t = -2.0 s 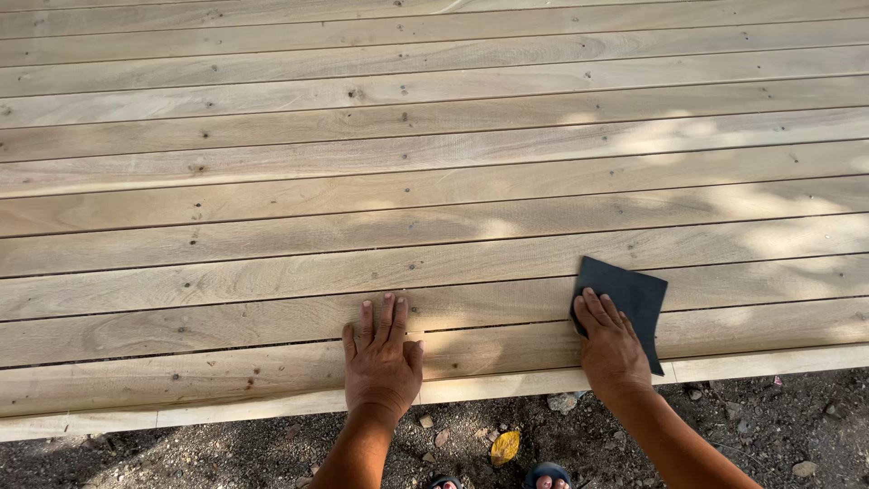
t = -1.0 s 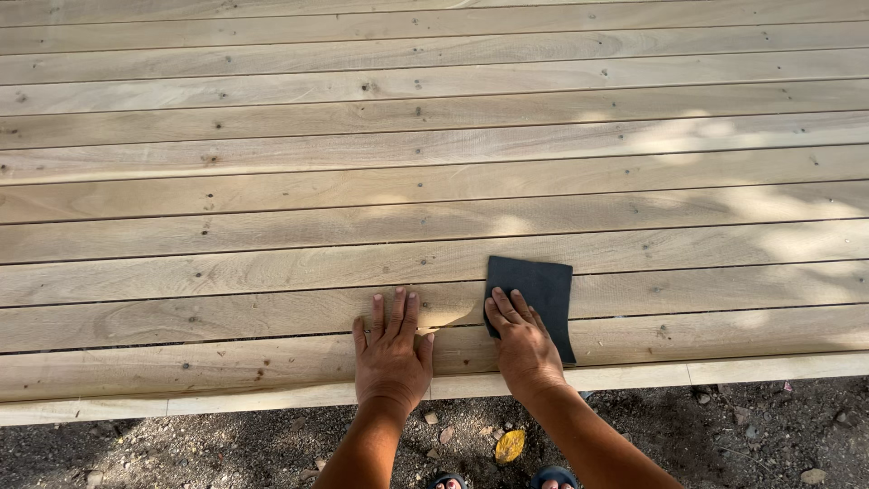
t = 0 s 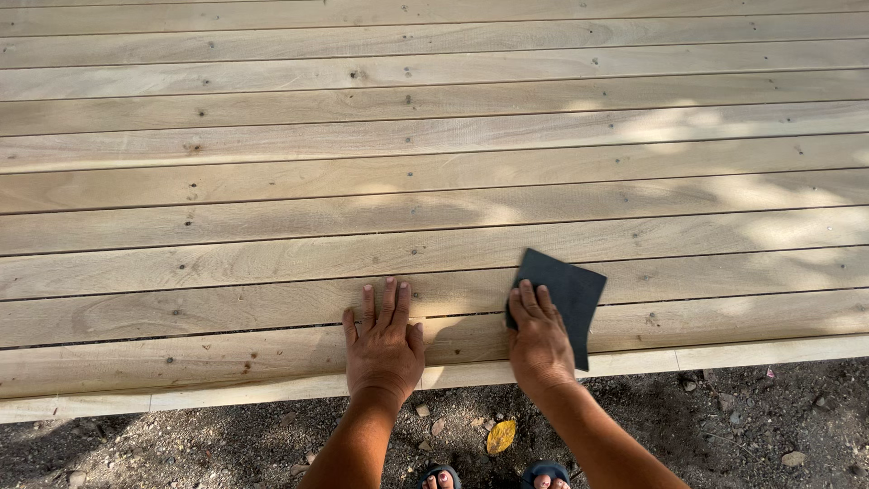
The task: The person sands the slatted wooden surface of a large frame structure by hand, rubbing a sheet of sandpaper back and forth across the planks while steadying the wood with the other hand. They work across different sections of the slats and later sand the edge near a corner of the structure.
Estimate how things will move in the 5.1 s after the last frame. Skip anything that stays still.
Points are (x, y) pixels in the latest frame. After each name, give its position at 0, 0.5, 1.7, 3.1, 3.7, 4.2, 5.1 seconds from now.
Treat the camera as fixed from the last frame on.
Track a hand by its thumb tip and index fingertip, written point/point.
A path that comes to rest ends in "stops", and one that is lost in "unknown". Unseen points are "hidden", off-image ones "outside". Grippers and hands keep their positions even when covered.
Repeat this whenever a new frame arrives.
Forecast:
dark gray sandpaper sheet: (557, 303) (640, 317) (504, 315) (490, 316) (501, 320) (578, 327) (469, 324)
left hand: (416, 325)/(402, 285) (412, 327)/(400, 287) (398, 320)/(391, 289) (394, 316)/(390, 297) stops
right hand: (510, 315)/(514, 278) (590, 324)/(596, 301) (484, 373)/(468, 344) (474, 370)/(465, 352) (475, 362)/(472, 344) (538, 357)/(539, 331) (450, 373)/(446, 351)

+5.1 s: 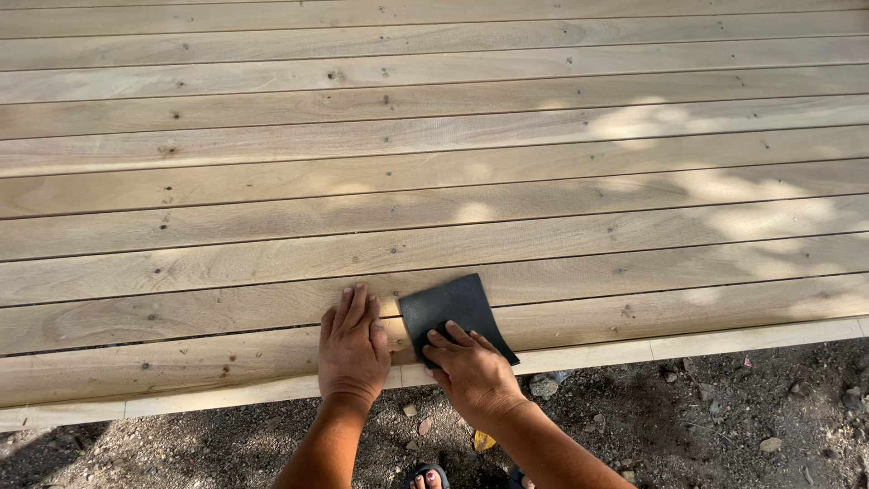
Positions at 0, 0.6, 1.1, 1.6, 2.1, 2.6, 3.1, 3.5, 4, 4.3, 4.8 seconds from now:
dark gray sandpaper sheet: (454, 323) (474, 324) (564, 316) (497, 296) (449, 315) (477, 311) (447, 312) (561, 297) (563, 296) (524, 301) (600, 299)
left hand: (378, 321)/(373, 297) (379, 319)/(371, 294) (406, 324)/(383, 288) (481, 317)/(499, 297) (466, 363)/(483, 348) (479, 359)/(514, 353) (458, 359)/(483, 348) (575, 337)/(606, 334) (565, 345)/(599, 349) (529, 345)/(560, 354) (615, 348)/(639, 350)
right hand: (436, 373)/(432, 350) (451, 365)/(447, 341) (531, 339)/(529, 323) (524, 361)/(535, 302) (712, 314)/(808, 357) (706, 328)/(805, 357) (659, 282)/(707, 241) (644, 280)/(648, 242) (671, 287)/(672, 255) (693, 281)/(688, 264) (692, 287)/(673, 270)

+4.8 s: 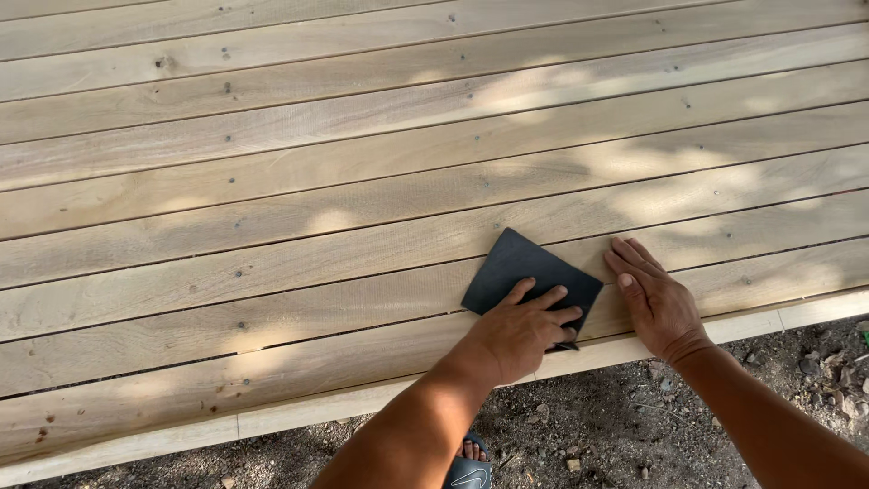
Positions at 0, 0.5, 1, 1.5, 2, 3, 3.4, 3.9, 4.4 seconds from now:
dark gray sandpaper sheet: (532, 287) (577, 277) (548, 286) (492, 298) (434, 307) (460, 304) (361, 327) (329, 330) (335, 327)
left hand: (546, 340)/(574, 339) (591, 328)/(614, 332) (562, 338)/(588, 340) (498, 346)/(533, 351) (436, 354)/(473, 358) (452, 364)/(488, 366) (344, 376)/(390, 385) (321, 382)/(362, 385) (329, 378)/(373, 380)
right hand: (624, 269)/(610, 248) (647, 262)/(630, 247) (646, 260)/(626, 246) (647, 258)/(626, 249) (652, 255)/(639, 241) (569, 276)/(573, 256) (571, 274)/(577, 254) (564, 268)/(571, 247) (566, 270)/(569, 251)

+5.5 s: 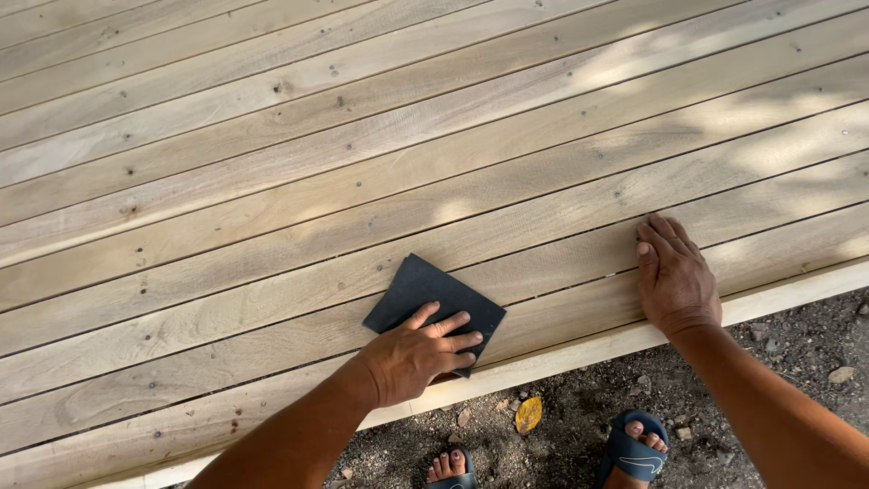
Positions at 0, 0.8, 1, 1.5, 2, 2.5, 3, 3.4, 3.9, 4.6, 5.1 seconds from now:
dark gray sandpaper sheet: (434, 314) (496, 298) (585, 262) (605, 262) (593, 271) (614, 266) (685, 253) (673, 268) (627, 288) (650, 266) (705, 248)
left hand: (436, 371)/(470, 365) (507, 346)/(546, 339) (615, 319)/(635, 310) (619, 313)/(653, 308) (604, 318)/(639, 318) (627, 313)/(664, 307) (709, 304)/(742, 301) (702, 322)/(722, 318) (650, 340)/(677, 340) (683, 315)/(705, 311) (730, 297)/(765, 294)
right hand: (645, 241)/(643, 224) (636, 251)/(614, 231) (636, 251)/(608, 230) (754, 206)/(723, 190) (776, 197)/(736, 188) (774, 197)/(730, 191) (767, 211)/(729, 204) (785, 197)/(758, 183) (787, 198)/(752, 187) (832, 169)/(778, 168) (856, 161)/(799, 165)

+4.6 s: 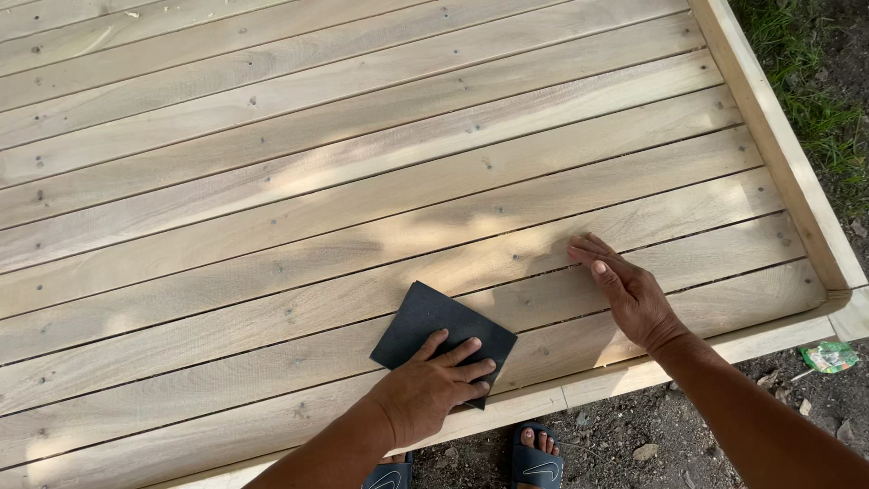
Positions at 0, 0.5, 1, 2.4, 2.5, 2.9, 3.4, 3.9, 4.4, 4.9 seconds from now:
dark gray sandpaper sheet: (444, 342) (501, 326) (587, 303) (678, 278) (659, 279) (495, 298) (168, 349) (317, 305) (231, 301) (220, 299)
left hand: (462, 398)/(490, 392) (513, 380)/(550, 376) (599, 359)/(632, 351) (712, 333)/(758, 320) (684, 342)/(721, 334) (520, 349)/(547, 330) (236, 349)/(221, 309) (353, 330)/(358, 289) (278, 297)/(273, 264) (267, 284)/(254, 256)
right hand: (596, 261)/(571, 249) (622, 253)/(594, 245) (674, 244)/(643, 237) (723, 215)/(674, 223) (716, 217)/(674, 222) (590, 242)/(582, 224) (391, 262)/(414, 232) (411, 267)/(441, 230) (427, 272)/(459, 233) (431, 272)/(463, 232)

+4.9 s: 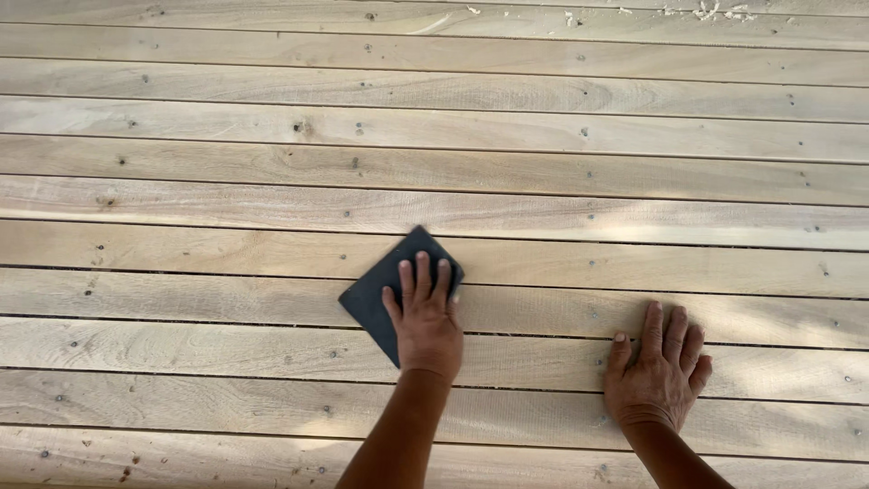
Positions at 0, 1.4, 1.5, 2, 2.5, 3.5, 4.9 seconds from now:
dark gray sandpaper sheet: (401, 293) (221, 268) (234, 274) (374, 280) (378, 288) (228, 285) (406, 248)
left hand: (452, 293)/(442, 261) (251, 280)/(258, 227) (257, 311)/(269, 252) (390, 309)/(410, 266) (402, 319)/(409, 271) (277, 285)/(264, 253) (429, 274)/(441, 233)
right hand: (622, 332)/(662, 301) (451, 269)/(492, 237) (444, 282)/(481, 245) (468, 284)/(503, 250) (466, 285)/(502, 253) (467, 290)/(503, 257) (464, 295)/(499, 261)

